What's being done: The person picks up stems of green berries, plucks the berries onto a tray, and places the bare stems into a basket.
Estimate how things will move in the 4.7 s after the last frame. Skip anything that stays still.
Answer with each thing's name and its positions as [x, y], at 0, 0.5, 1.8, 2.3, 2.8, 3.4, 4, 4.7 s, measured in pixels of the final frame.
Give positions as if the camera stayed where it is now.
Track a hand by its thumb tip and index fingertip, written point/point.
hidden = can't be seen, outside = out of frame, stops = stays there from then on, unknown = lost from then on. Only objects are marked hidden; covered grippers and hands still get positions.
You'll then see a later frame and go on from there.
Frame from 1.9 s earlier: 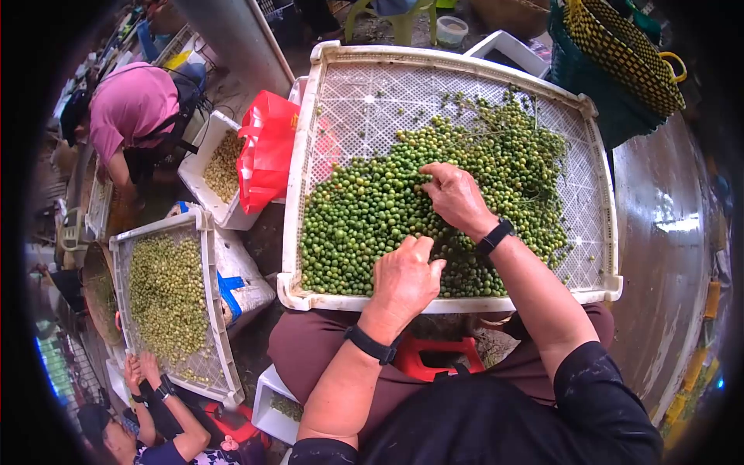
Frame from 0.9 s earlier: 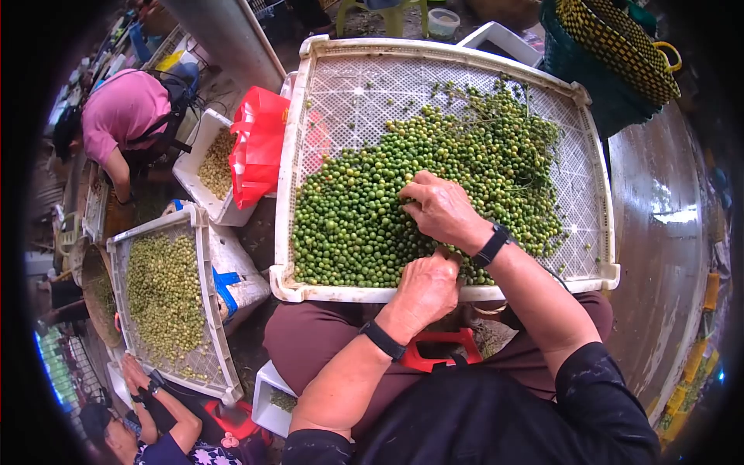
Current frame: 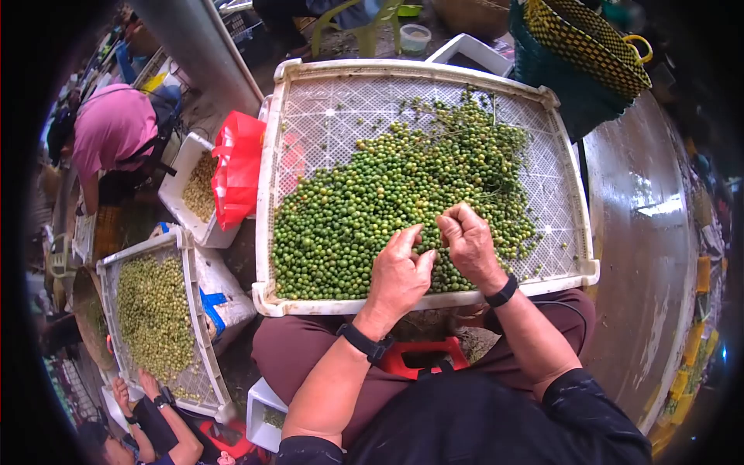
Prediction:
left hand: [429, 254]/[422, 229] [356, 455]/[383, 458] [415, 242]/[414, 227] [444, 270]/[447, 268] [401, 253]/[401, 240] [412, 251]/[406, 234] [429, 271]/[426, 259] [424, 270]/[421, 258]
right hand: [441, 219]/[445, 224] [441, 323]/[443, 309] [480, 217]/[481, 223] [453, 269]/[459, 270] [428, 255]/[446, 244] [462, 220]/[462, 234] [507, 280]/[508, 272] [472, 263]/[472, 260]

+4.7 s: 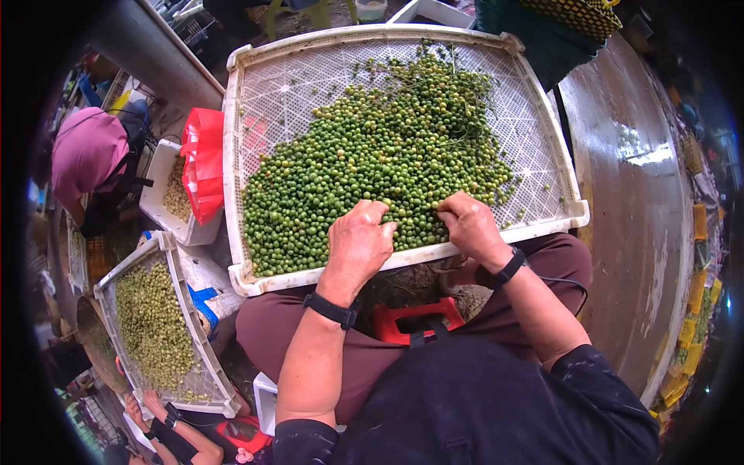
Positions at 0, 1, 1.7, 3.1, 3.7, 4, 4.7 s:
left hand: [391, 224]/[387, 213] [381, 231]/[366, 205] [370, 214]/[357, 190] [317, 185]/[309, 171] [353, 191]/[350, 174] [396, 204]/[393, 185] [388, 204]/[381, 183]
right hand: [446, 212]/[445, 209] [415, 184]/[430, 158] [446, 159]/[435, 148] [417, 201]/[412, 191] [421, 193]/[424, 202] [432, 182]/[431, 189] [427, 284]/[419, 277]

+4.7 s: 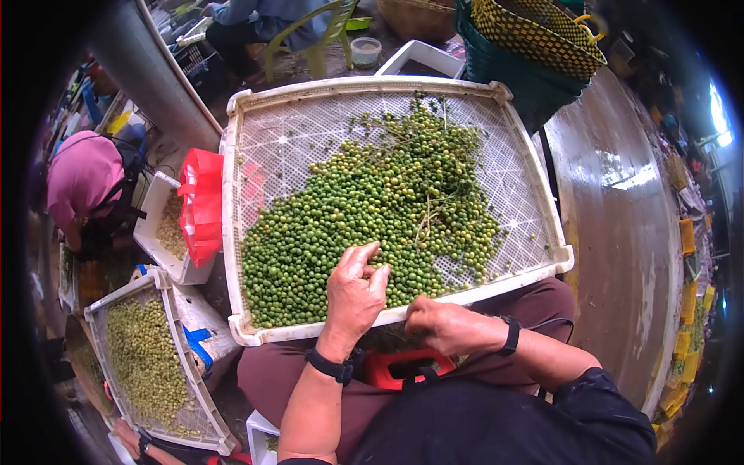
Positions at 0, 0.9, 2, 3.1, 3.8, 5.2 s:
berry stem with a cluster of green berries: hidden hidden hidden [390, 286] [399, 261] [394, 283]
left hand: [384, 268]/[378, 247] [375, 266]/[371, 246] [379, 276]/[372, 262] [390, 288]/[378, 259] [393, 250]/[400, 253] [394, 260]/[397, 264]
right hand: [420, 339]/[413, 333] [406, 160]/[413, 163] [471, 209]/[478, 206] [404, 290]/[392, 273] [459, 260]/[450, 260] [438, 264]/[430, 260]

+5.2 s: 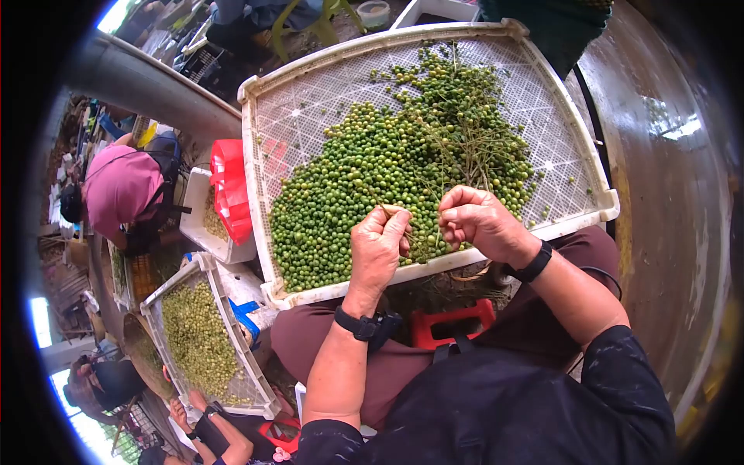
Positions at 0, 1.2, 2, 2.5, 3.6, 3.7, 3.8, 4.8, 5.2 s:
berry stem with a cluster of green berries: [407, 236] [421, 238] [419, 236] [424, 240] [428, 236] [426, 239] [417, 238] [426, 252] [422, 248]
left hand: [404, 212]/[409, 216] [400, 216]/[404, 214] [402, 215]/[405, 217] [414, 222]/[414, 222] [427, 230]/[429, 224] [423, 227]/[425, 224] [407, 218]/[411, 222] [418, 224]/[419, 226] [407, 220]/[410, 222]
right hand: [450, 212]/[442, 208] [444, 220]/[434, 218] [445, 210]/[439, 204] [457, 184]/[457, 193] [435, 215]/[440, 237] [434, 216]/[439, 235] [441, 214]/[439, 217] [433, 242]/[434, 244] [436, 237]/[430, 235]

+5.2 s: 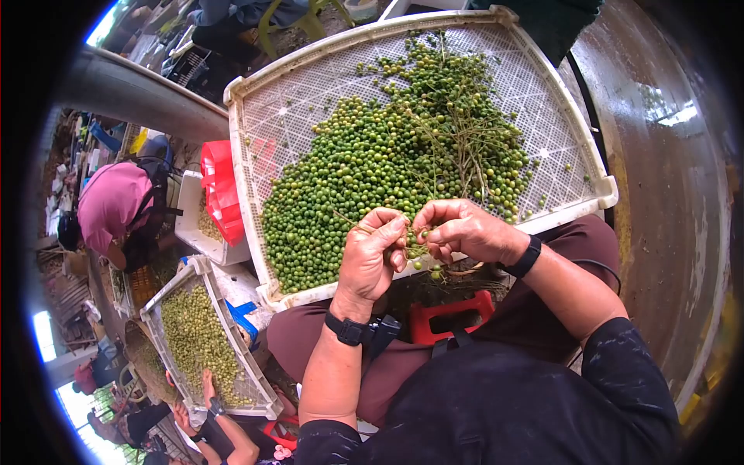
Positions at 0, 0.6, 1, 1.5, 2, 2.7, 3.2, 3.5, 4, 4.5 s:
berry stem with a cluster of green berries: [414, 245] [415, 251] [420, 255] [405, 248] [394, 240] [426, 236] [427, 236] [422, 237] [390, 235] [406, 242]
left hand: [397, 217]/[401, 219] [398, 220]/[403, 222] [408, 224]/[412, 226] [380, 218]/[389, 219] [376, 213]/[385, 215] [425, 230]/[426, 215] [418, 227]/[423, 220] [420, 224]/[418, 226] [376, 210]/[378, 210] [399, 214]/[403, 216]
right hand: [428, 234]/[421, 231] [427, 231]/[425, 238] [422, 247]/[427, 248] [427, 231]/[421, 238] [450, 199]/[428, 199] [444, 191]/[409, 213] [432, 211]/[418, 221] [426, 220]/[422, 223] [422, 225]/[413, 223] [420, 241]/[417, 240]

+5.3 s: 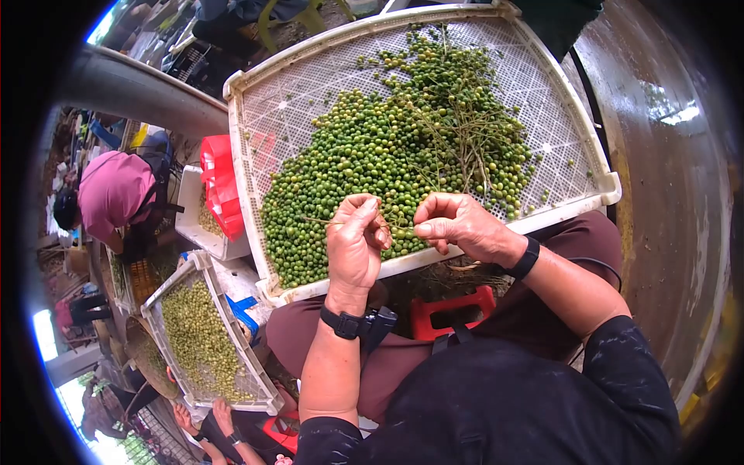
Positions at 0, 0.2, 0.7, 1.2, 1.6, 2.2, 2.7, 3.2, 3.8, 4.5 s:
berry stem with a cluster of green berries: [393, 228] [394, 225] [391, 227] [378, 223] [397, 224] [384, 211] [409, 213] [386, 205] [415, 219] hidden
left hand: [368, 201]/[370, 200] [371, 201]/[372, 200] [366, 199]/[367, 198] [348, 197]/[348, 196] [381, 203]/[382, 200] [347, 197]/[369, 189] [399, 215]/[397, 193] [374, 203]/[373, 193] [408, 217]/[406, 206] [434, 316]/[439, 285]
right hand: [420, 225]/[420, 228] [417, 226]/[422, 231] [421, 228]/[429, 243] [428, 217]/[430, 222] [422, 213]/[423, 233] [428, 211]/[423, 224] [431, 203]/[432, 221] [421, 231]/[416, 229] [427, 228]/[424, 238] [431, 199]/[420, 190]

